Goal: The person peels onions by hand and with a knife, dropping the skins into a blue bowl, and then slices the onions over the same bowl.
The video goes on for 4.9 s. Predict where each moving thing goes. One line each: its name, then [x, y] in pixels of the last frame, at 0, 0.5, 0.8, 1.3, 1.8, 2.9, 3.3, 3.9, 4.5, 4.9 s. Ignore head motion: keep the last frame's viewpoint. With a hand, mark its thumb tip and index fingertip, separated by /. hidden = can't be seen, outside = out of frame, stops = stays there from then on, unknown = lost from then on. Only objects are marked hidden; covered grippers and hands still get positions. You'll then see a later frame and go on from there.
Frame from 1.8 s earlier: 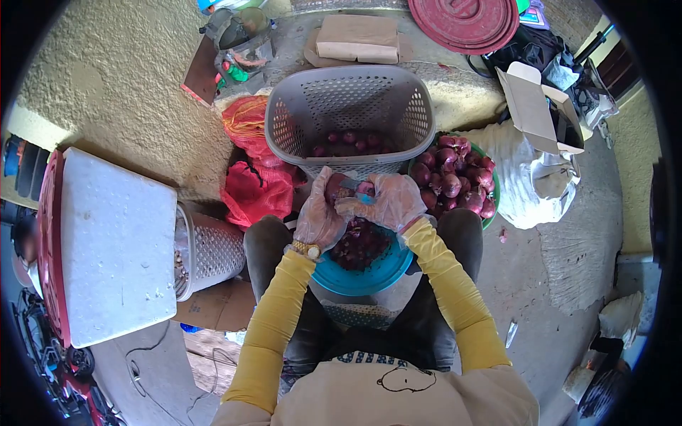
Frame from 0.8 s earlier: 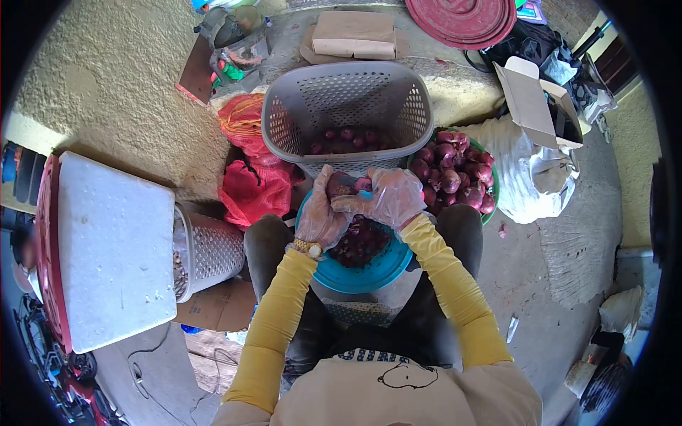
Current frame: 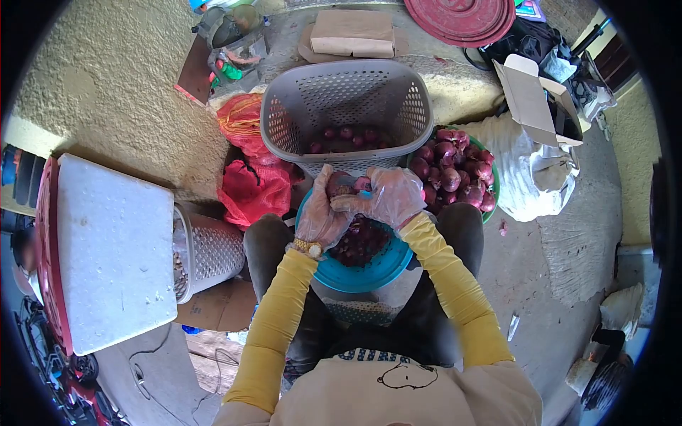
red onion: [339, 186] [334, 185] [339, 184] [326, 192] [334, 196] [328, 193] [328, 195] [333, 191] [323, 191] [327, 195]
small knife with pink handle: [361, 185] [356, 186] [362, 184] [351, 192] [355, 195] [351, 195] [352, 194] [353, 193] [346, 196] [349, 197]
left hand: [324, 166]/[347, 170] [314, 170]/[337, 173] [316, 164]/[344, 169] [310, 176]/[328, 178] [319, 172]/[338, 180] [291, 173]/[322, 171] [295, 174]/[324, 178] [296, 176]/[335, 173] [283, 181]/[321, 173] [297, 177]/[326, 177]
right hand: [338, 209]/[370, 189] [333, 205]/[359, 192] [340, 204]/[364, 194] [329, 211]/[355, 199] [338, 211]/[360, 198] [330, 204]/[343, 200] [327, 209]/[348, 202] [329, 201]/[348, 200] [326, 198]/[335, 207] [321, 210]/[346, 204]

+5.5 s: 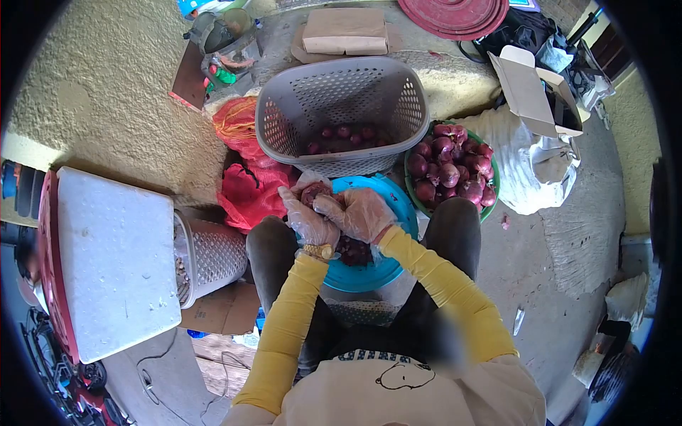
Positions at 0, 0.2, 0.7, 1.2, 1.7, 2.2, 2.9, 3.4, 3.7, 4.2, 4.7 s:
red onion: [315, 196] [317, 196] [311, 192] [314, 185] [307, 186] [293, 178] [297, 167] [315, 166] [325, 166] [323, 165] [330, 157]
small knife with pink handle: [339, 199] [342, 198] [363, 194] [362, 181] [361, 175] [363, 163] [352, 167] [355, 171] [355, 171] [354, 170] [366, 163]
left hand: [277, 190]/[306, 181] [283, 186]/[311, 179] [280, 177]/[304, 171] [288, 171]/[302, 166] [276, 179]/[298, 170] [261, 176]/[296, 164] [258, 156]/[296, 144] [296, 155]/[313, 148] [312, 154]/[323, 147] [307, 156]/[317, 148] [335, 163]/[327, 132]
right hand: [318, 204]/[329, 213] [320, 204]/[332, 207] [351, 206]/[368, 195] [352, 189]/[352, 186] [366, 165]/[350, 165] [371, 162]/[361, 174] [358, 170]/[345, 169] [331, 196]/[358, 175] [330, 192]/[365, 177] [327, 189]/[364, 175] [339, 181]/[374, 165]

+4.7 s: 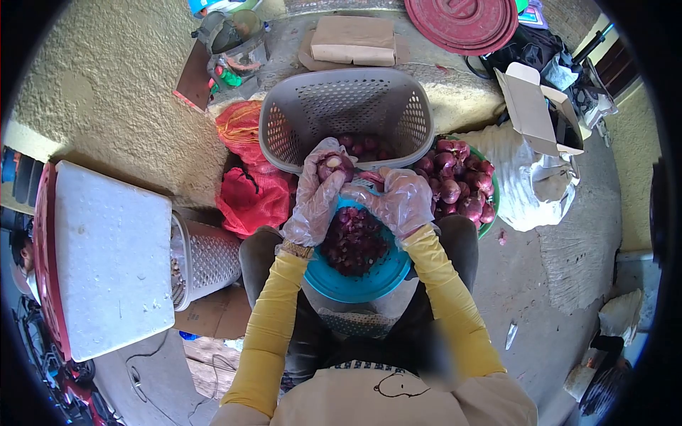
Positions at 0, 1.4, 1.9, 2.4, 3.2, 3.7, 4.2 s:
small knife with pink handle: [371, 178] [366, 180] [368, 180] [368, 184] [366, 189] stops
left hand: [341, 177]/[334, 145] [314, 165]/[337, 153] [315, 166]/[345, 157] [323, 165]/[347, 160] [307, 160]/[335, 156] [309, 165]/[332, 158] [306, 166]/[332, 159]
right hand: [343, 195]/[378, 180] [341, 194]/[377, 185] [344, 195]/[379, 184] [343, 199]/[379, 191] [345, 201]/[381, 192] [341, 201]/[372, 194] [339, 206]/[366, 196]

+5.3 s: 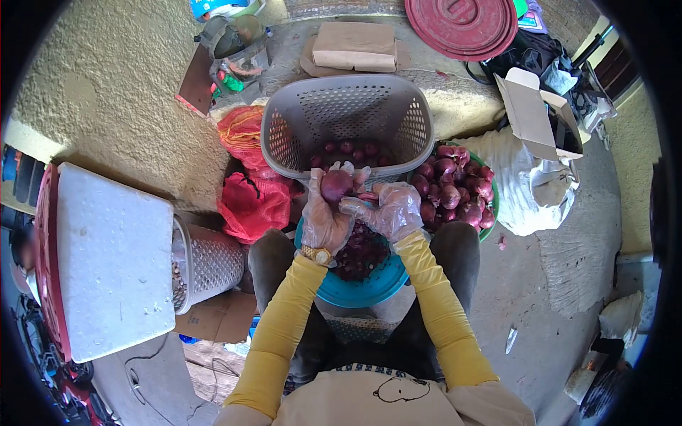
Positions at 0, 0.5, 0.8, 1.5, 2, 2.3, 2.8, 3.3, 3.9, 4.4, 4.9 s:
red onion: [337, 185] [337, 186] [336, 186] [345, 167] [335, 173] [329, 172] [327, 162] [332, 157] stops
small knife with pink handle: [367, 196] [367, 196] [367, 198] [385, 182] [383, 172] [370, 173] [358, 162] stops
left hand: [311, 171]/[336, 165] [313, 171]/[337, 166] [310, 172]/[334, 166] [344, 178]/[340, 146] [348, 199]/[330, 147] [303, 168]/[322, 145] [297, 145]/[330, 137] stops
right hand: [340, 211]/[372, 200] [340, 209]/[367, 197] [341, 212]/[367, 198] [359, 187]/[376, 178] [381, 172]/[374, 170] [346, 186]/[360, 166] [331, 188]/[361, 161] [327, 188]/[349, 154] [327, 184]/[346, 148] [332, 184]/[352, 165] [331, 184]/[352, 153]

